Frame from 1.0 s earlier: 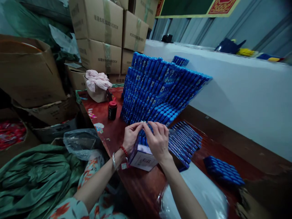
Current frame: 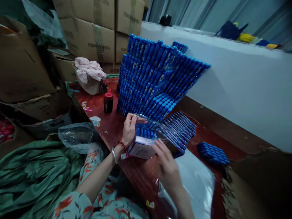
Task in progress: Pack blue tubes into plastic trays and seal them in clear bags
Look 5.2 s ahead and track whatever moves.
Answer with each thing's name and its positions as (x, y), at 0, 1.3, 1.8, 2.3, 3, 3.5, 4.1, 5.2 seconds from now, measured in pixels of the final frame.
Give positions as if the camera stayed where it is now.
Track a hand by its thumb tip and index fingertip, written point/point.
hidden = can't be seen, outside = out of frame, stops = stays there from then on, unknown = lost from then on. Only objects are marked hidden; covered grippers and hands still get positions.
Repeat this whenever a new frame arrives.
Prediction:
bagged box of blue tubes: (145, 141) (144, 139) (144, 143) (123, 153) (111, 129) (109, 121) (112, 119) (110, 114)
left hand: (137, 115)/(137, 119) (137, 156)/(139, 158) (132, 141)/(133, 137) (119, 133)/(125, 132) (109, 127)/(112, 125) (107, 120)/(109, 121) (115, 105)/(102, 97) (115, 114)/(112, 107)

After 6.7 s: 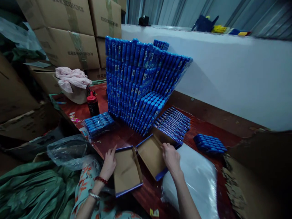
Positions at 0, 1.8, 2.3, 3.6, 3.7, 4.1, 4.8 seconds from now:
blue cardboard tray: (127, 171) (140, 176) (135, 187) (130, 191) (129, 190) (130, 193) (130, 193)
blue cardboard tray: (153, 156) (173, 126) stops
block of blue tubes: (153, 101) (147, 144) (137, 164) (133, 167) (133, 166) (133, 170) (133, 170)
clear plastic bag: hidden hidden hidden (189, 183) (189, 182) (186, 189) (177, 190)
left hand: (113, 157)/(117, 145) (130, 144)/(135, 137) (131, 165)/(129, 156) (132, 155)/(130, 144) (130, 157)/(129, 146) (149, 186)/(160, 173) (158, 157)/(157, 161)
right hand: (163, 147)/(162, 148) (161, 129)/(160, 127) (150, 149)/(149, 149) (178, 190)/(181, 185) (182, 190)/(183, 189) (180, 168)/(179, 174) (168, 160)/(163, 148)

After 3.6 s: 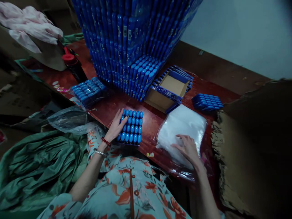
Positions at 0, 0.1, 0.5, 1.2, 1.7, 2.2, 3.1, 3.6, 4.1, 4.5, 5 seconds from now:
blue cardboard tray: (129, 144) (129, 143) (128, 145) (128, 145) (128, 145) (128, 145) (131, 145) (137, 164) (136, 166) (136, 161) (135, 161)
block of blue tubes: (130, 127) (131, 126) (129, 128) (129, 128) (129, 128) (129, 128) (131, 127) (133, 145) (134, 144) (134, 141) (132, 141)
clear plastic bag: (182, 134) (182, 133) (178, 138) (171, 139) (158, 128) (144, 108) (134, 102) (130, 114) (131, 115) (133, 114) (131, 119)
left hand: (128, 117)/(126, 108) (127, 119)/(125, 110) (145, 138)/(156, 128) (154, 115)/(154, 119) (144, 114)/(149, 117) (126, 102)/(126, 104) (121, 110)/(123, 111) (117, 123)/(120, 127) (119, 124)/(122, 123) (120, 123)/(121, 120) (115, 136)/(118, 138)
right hand: (171, 140)/(174, 136) (174, 139)/(175, 139) (176, 123)/(174, 128) (164, 116)/(160, 106) (162, 114)/(159, 112) (156, 102)/(164, 106) (143, 110)/(141, 111) (143, 120)/(142, 121) (142, 122)/(143, 120) (146, 125)/(147, 120) (149, 139)/(148, 140)

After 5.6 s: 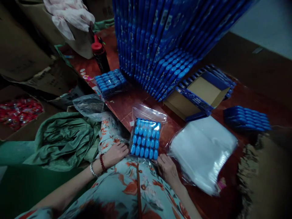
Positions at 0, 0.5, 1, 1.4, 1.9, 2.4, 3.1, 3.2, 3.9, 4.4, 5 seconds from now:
blue cardboard tray: (144, 158) (146, 130) (151, 113) (155, 114) (148, 115) (148, 113) (148, 112) (148, 112) (150, 112) (149, 124) (131, 154)
block of blue tubes: (145, 139) (147, 119) (151, 104) (157, 101) (146, 100) (146, 97) (148, 102) (148, 102) (146, 101) (150, 113) (135, 137)
clear plastic bag: (147, 128) (151, 123) (155, 99) (158, 95) (147, 104) (147, 96) (156, 101) (156, 101) (152, 105) (153, 120) (133, 143)
left hand: (126, 151)/(126, 152) (126, 118)/(131, 115) (133, 87)/(138, 88) (137, 77)/(148, 82) (144, 87)/(149, 93) (121, 81)/(135, 83) (152, 132)/(159, 130) (152, 131)/(157, 131) (142, 133)/(148, 131) (128, 110)/(129, 103) (116, 128)/(127, 127)
right hand: (157, 159)/(154, 159) (182, 129)/(177, 130) (192, 78)/(186, 87) (193, 79)/(210, 66) (143, 83)/(141, 85) outside (175, 111)/(172, 112) (184, 100)/(178, 99) (164, 94)/(164, 97) unknown

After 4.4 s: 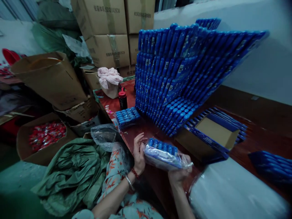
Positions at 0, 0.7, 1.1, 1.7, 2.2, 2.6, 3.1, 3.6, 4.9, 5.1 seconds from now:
blue cardboard tray: (162, 160) (143, 196) (125, 202) (115, 134) (130, 117) (127, 117) (128, 113) stops
block of blue tubes: (162, 149) (147, 174) (131, 179) (116, 121) (128, 110) (126, 110) (126, 108) stops
clear plastic bag: (166, 156) (145, 182) (129, 185) (116, 125) (128, 113) (126, 113) (126, 110) stops
black bottle with red lid: (123, 100) (123, 100) (123, 100) (123, 100) (123, 100) (123, 100) (123, 100) (123, 100) (108, 93) (108, 93)
left hand: (142, 143)/(143, 136) (130, 160)/(140, 161) (132, 163)/(139, 160) (115, 114)/(122, 109) (129, 103)/(129, 100) unknown

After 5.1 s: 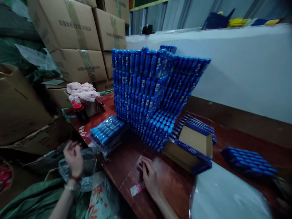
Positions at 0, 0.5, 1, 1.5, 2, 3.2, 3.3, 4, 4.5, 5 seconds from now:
blue cardboard tray: (195, 141) (189, 157) outside stops
block of blue tubes: (162, 121) (162, 121) (162, 121) (161, 131) (164, 185) (160, 205) stops
clear plastic bag: hidden hidden hidden hidden hidden outside outside outside outside (179, 194)
left hand: (79, 145)/(73, 141) (140, 161)/(137, 154) (157, 141)/(149, 133) (146, 129)/(153, 130) (160, 198)/(144, 181) outside/(171, 205) outside/(175, 205) outside (195, 218)/outside (158, 190)/(159, 193)
right hand: (145, 165)/(140, 160) (180, 174)/(177, 174) (181, 138)/(176, 136) (177, 127)/(177, 128) (177, 167)/(176, 167) outside outside outside outside (202, 189)/(202, 192)

